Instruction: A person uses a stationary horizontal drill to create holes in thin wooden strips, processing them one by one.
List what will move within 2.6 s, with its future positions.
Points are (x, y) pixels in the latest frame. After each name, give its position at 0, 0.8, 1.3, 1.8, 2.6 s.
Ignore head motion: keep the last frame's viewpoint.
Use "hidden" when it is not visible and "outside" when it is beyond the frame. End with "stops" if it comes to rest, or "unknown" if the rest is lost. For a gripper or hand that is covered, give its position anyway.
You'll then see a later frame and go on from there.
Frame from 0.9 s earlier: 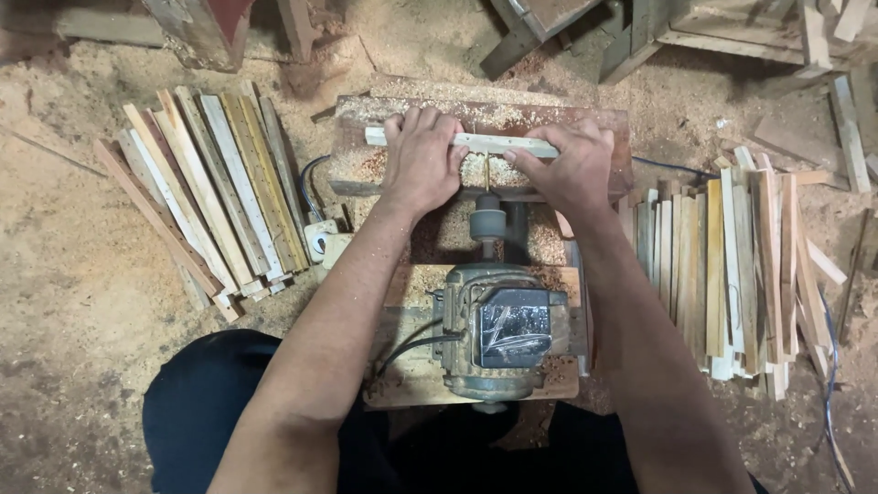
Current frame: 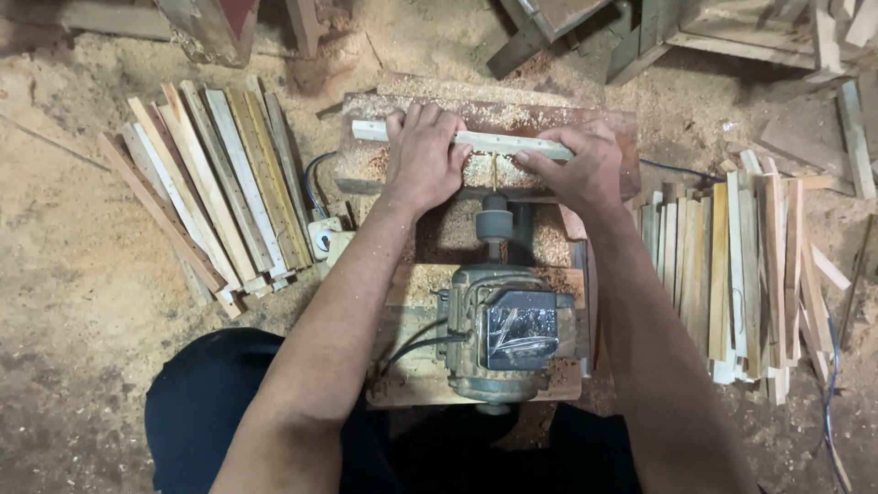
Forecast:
pale thin wooden strip: (475, 141) (453, 140) (449, 144) (435, 136) (423, 133)

